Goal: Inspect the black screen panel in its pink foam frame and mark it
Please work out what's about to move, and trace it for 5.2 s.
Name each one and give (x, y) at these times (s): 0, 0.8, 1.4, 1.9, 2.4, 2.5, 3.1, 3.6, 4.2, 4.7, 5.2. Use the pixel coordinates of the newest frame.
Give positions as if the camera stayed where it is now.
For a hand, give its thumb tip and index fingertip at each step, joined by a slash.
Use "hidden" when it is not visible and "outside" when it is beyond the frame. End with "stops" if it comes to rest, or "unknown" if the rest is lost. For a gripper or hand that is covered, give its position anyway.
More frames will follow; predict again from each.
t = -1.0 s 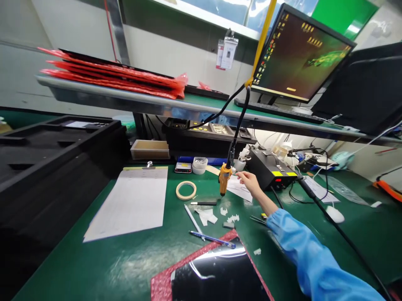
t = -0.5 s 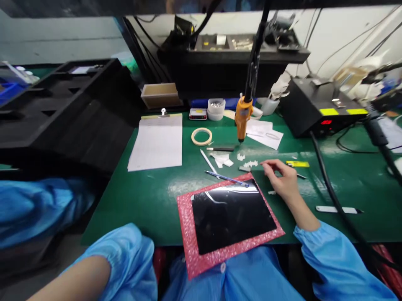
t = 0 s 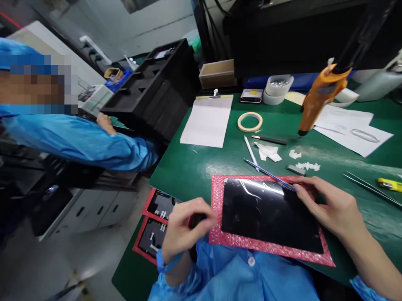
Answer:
black screen panel: (270, 214) (270, 214) (264, 226) (260, 226) (268, 222) (270, 221) (280, 224) (279, 227) (281, 227) (271, 221) (269, 219)
blue ballpoint pen: (270, 176) (270, 176) (270, 176) (270, 176) (270, 176) (270, 176) (270, 176) (270, 176) (270, 176) (270, 176) (253, 159)
left hand: (211, 212)/(208, 215) (220, 230)/(219, 224) (225, 226)/(225, 210) (216, 197)/(218, 222) (220, 194)/(221, 220) (222, 196)/(222, 221) (223, 197)/(224, 223) (244, 211)/(232, 217) (243, 216)/(231, 213) (218, 190)/(218, 209) (205, 188)/(210, 180)
right hand: (295, 186)/(287, 183) (273, 197)/(269, 194) (271, 211)/(267, 208) (267, 218)/(268, 218) (279, 221)/(276, 223) (279, 223)/(278, 223) (282, 226)/(281, 229) (281, 218)/(284, 220) (276, 217)/(283, 223) (266, 207)/(274, 207) (243, 166)/(250, 169)

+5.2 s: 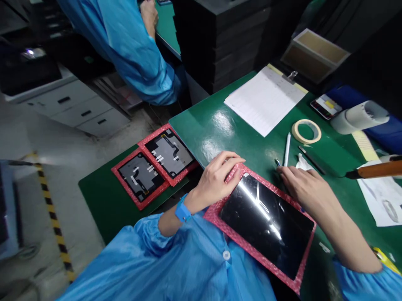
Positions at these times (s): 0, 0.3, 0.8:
blue ballpoint pen: (283, 170) (320, 184) (292, 198)
left hand: (237, 168)/(245, 163) (248, 136)/(257, 136) (277, 110)/(294, 102)
right hand: (280, 172)/(277, 176) (329, 165)/(325, 164) (253, 166)/(257, 179)

